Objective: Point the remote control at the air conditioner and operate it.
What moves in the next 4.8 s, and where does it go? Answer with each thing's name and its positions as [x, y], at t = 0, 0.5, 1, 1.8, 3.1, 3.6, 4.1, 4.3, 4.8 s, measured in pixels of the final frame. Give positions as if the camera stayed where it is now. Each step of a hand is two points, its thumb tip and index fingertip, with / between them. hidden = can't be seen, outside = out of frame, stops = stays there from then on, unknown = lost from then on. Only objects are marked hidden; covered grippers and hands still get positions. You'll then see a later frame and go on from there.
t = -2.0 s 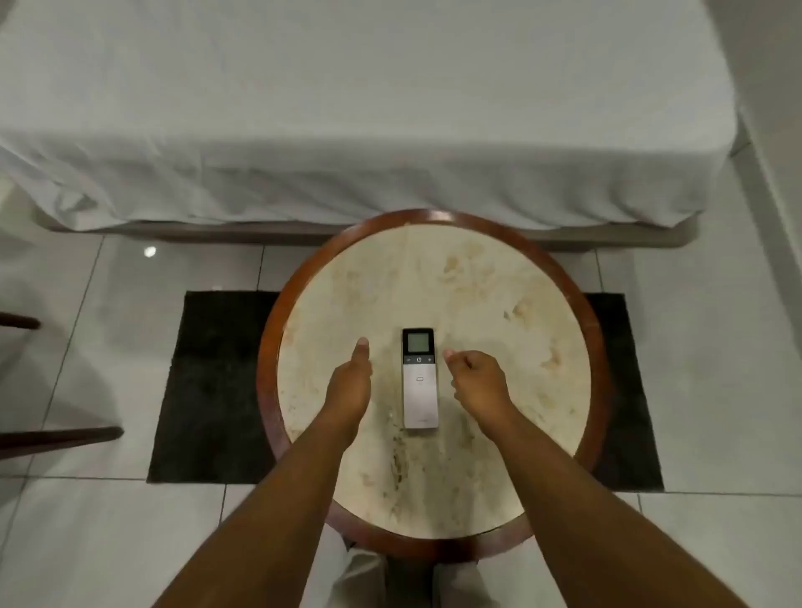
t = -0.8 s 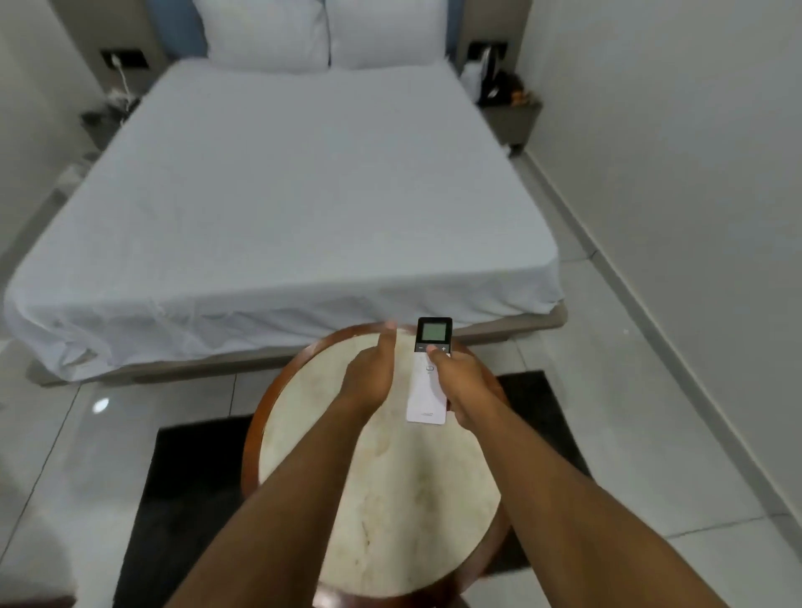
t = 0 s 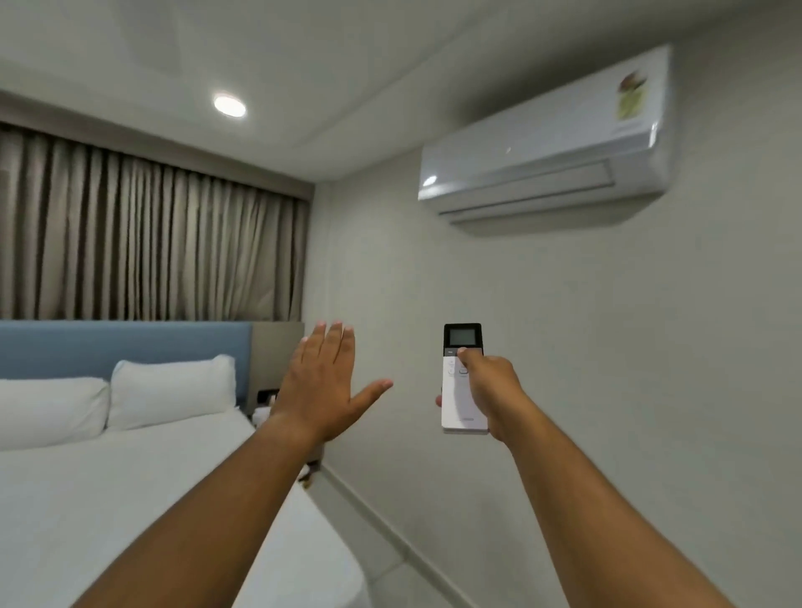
white remote control with black top: [464, 377] [611, 247] [643, 238] [616, 241] [603, 240] [605, 238] [592, 234] [594, 234] [600, 237]
left hand: [395, 364]/[354, 311] [561, 235]/[510, 185] [571, 223]/[519, 176] [548, 227]/[497, 176] [536, 226]/[485, 173] [534, 220]/[484, 165] [516, 217]/[466, 159] [517, 217]/[466, 160] [520, 224]/[471, 162]
right hand: [466, 345]/[459, 360] [624, 220]/[611, 241] [651, 210]/[638, 231] [628, 210]/[612, 221] [609, 223]/[597, 226] [609, 221]/[596, 226] [597, 216]/[587, 220] [600, 217]/[588, 221] [605, 220]/[595, 222]

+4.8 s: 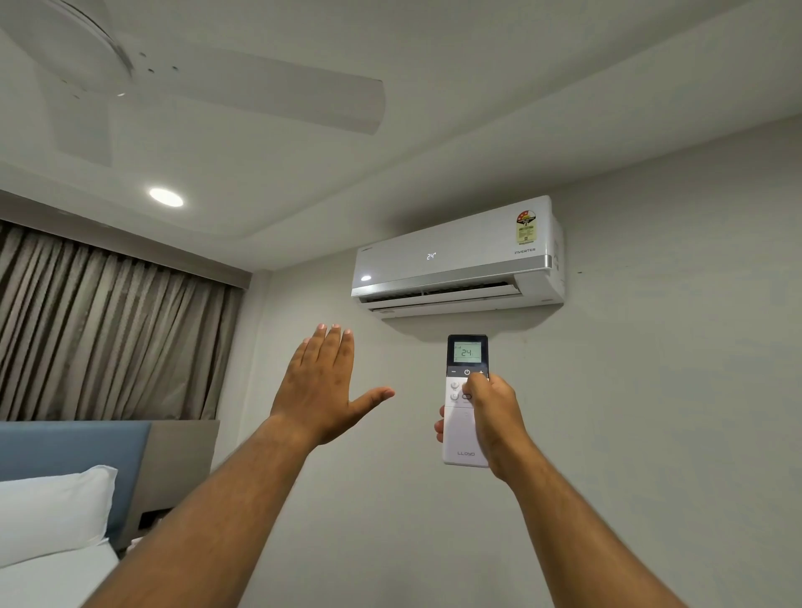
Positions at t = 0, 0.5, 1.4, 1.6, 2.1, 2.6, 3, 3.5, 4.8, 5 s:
white remote control with black top: [466, 400] [474, 399] [480, 397] [482, 391] [481, 383] [472, 386] [462, 390] [453, 392] [445, 391] [449, 385]
left hand: [387, 389]/[346, 325] [396, 388]/[351, 323] [397, 383]/[348, 321] [400, 383]/[352, 320] [402, 382]/[355, 315] [395, 381]/[346, 313] [390, 385]/[341, 316] [382, 388]/[333, 319] [362, 385]/[316, 318] [362, 384]/[316, 316]
right hand: [467, 385]/[459, 386] [475, 385]/[466, 386] [482, 388]/[473, 389] [485, 379]/[474, 380] [480, 370]/[471, 370] [472, 370]/[464, 372] [462, 377]/[455, 379] [453, 380]/[445, 381] [443, 380]/[436, 380] [447, 375]/[441, 376]

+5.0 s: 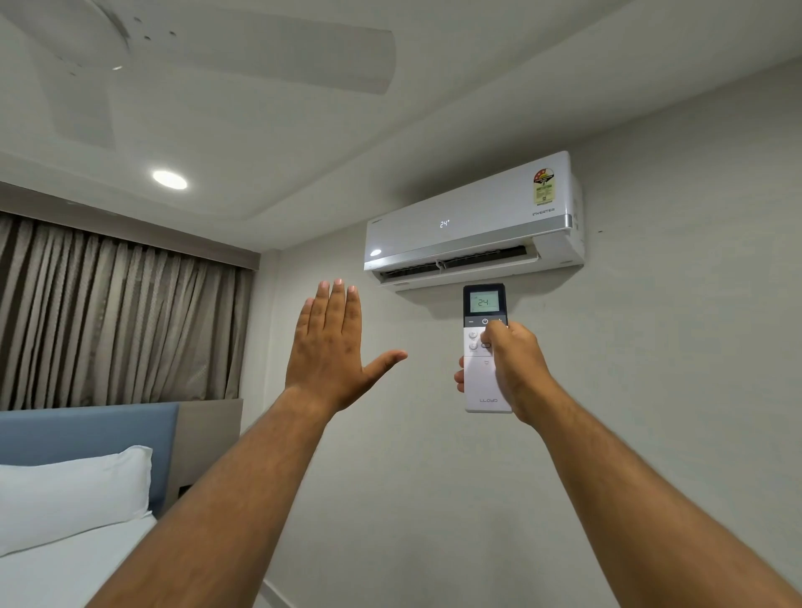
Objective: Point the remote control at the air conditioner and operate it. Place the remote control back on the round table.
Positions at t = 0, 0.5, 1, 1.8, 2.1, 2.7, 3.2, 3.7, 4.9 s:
white remote control with black top: [486, 347] [489, 341] [485, 341] [486, 341] [487, 345] [481, 343] [470, 340] [387, 353] outside
left hand: [401, 350]/[348, 285] [402, 347]/[347, 281] [399, 343]/[341, 276] [398, 348]/[343, 282] [398, 350]/[343, 284] [391, 347]/[334, 282] [381, 346]/[323, 284] [317, 348]/[297, 337] outside
right hand: [484, 338]/[477, 339] [488, 328]/[480, 329] [482, 326]/[476, 328] [485, 329]/[476, 330] [493, 333]/[477, 336] [495, 330]/[472, 335] [486, 329]/[473, 335] [398, 343]/[386, 347] outside

